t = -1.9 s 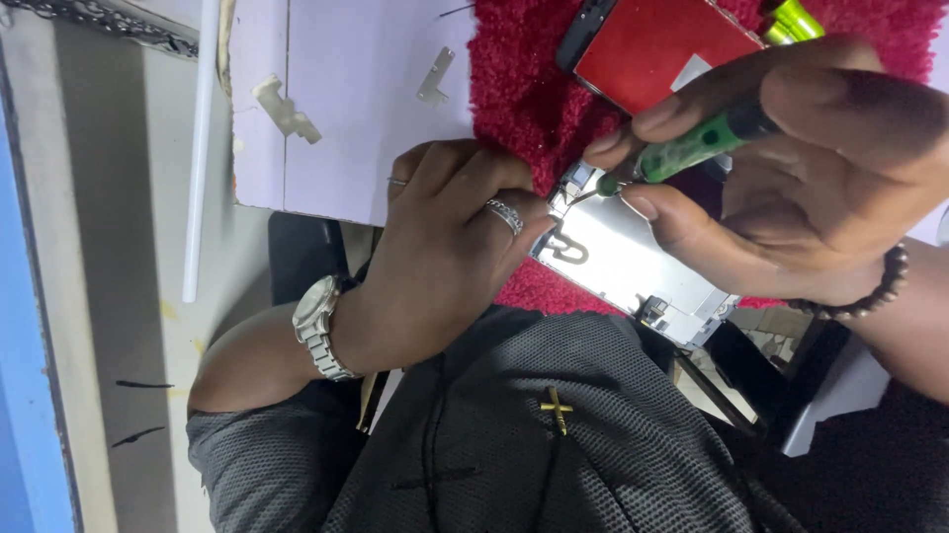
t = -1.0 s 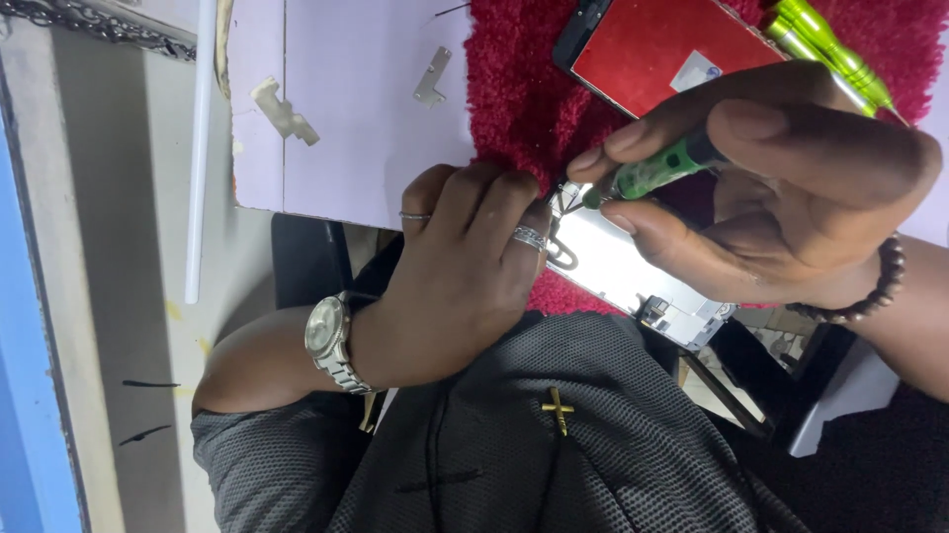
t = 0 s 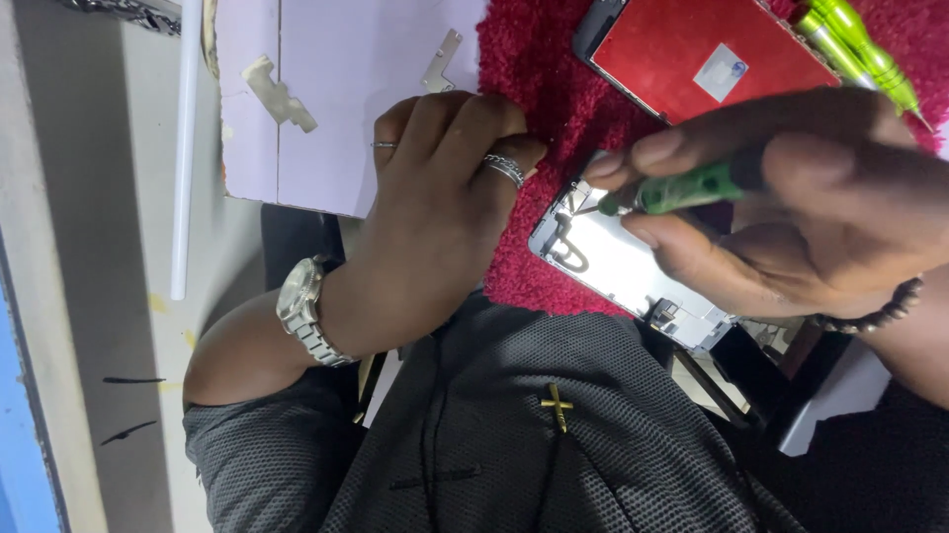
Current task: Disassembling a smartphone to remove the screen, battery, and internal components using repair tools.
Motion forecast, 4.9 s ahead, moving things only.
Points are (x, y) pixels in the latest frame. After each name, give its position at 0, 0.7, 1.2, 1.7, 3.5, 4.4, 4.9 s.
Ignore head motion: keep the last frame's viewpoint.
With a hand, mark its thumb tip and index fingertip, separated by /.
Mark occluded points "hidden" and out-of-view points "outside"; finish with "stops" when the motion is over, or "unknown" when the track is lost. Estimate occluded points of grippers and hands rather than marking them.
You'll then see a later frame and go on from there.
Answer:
green patterned precision screwdriver: (682, 190) (667, 264) (671, 245) (671, 235) hidden hidden hidden
left hand: (515, 161)/(523, 158) (580, 304)/(563, 185) (577, 296)/(565, 182) (580, 290)/(560, 186) (531, 120)/(538, 94) (519, 154)/(549, 104) (435, 84)/(467, 46)
right hand: (639, 235)/(710, 163) (659, 303)/(753, 316) (652, 311)/(760, 272) (662, 276)/(765, 240) unknown

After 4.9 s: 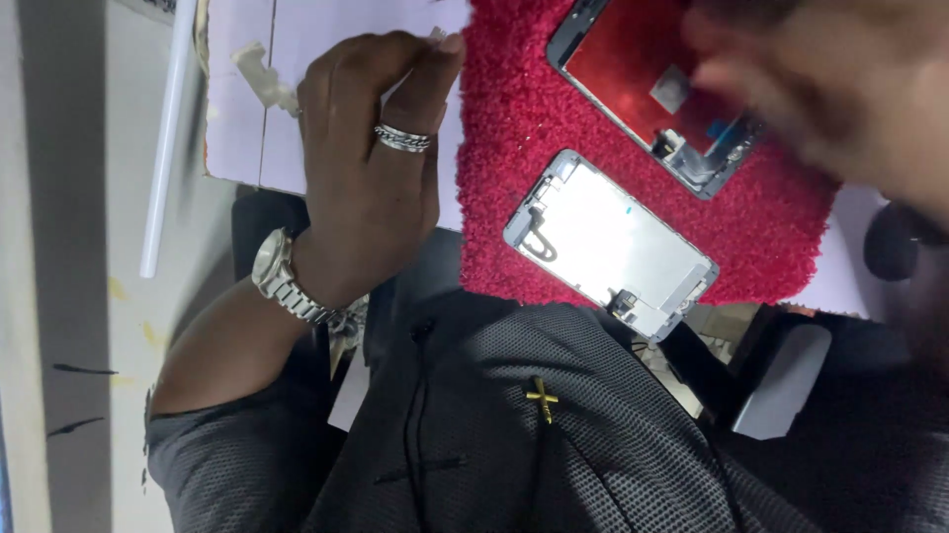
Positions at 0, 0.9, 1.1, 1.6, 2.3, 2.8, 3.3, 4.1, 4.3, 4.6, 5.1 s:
small silver earpiece bracket: (547, 190) (547, 190) (547, 190) (547, 190) (547, 190) (535, 199) (527, 205) (508, 67) (512, 65) stops
left hand: (418, 75)/(451, 38) (415, 87)/(445, 50) (453, 105)/(442, 44) (455, 133)/(433, 39) (482, 150)/(459, 71) (471, 150)/(457, 68) (466, 156)/(457, 70) (467, 141)/(455, 66) (494, 161)/(475, 76) (540, 221)/(555, 235) (530, 213)/(531, 224)
right hand: (717, 81)/(708, 23) (545, 201)/(531, 181) (547, 208)/(542, 182) (546, 203)/(528, 181) (556, 207)/(539, 185) (545, 184)/(569, 168) (552, 201)/(530, 184) (523, 68)/(543, 60) (576, 46)/(561, 63) (605, 163)/(580, 145) (568, 210)/(562, 175)

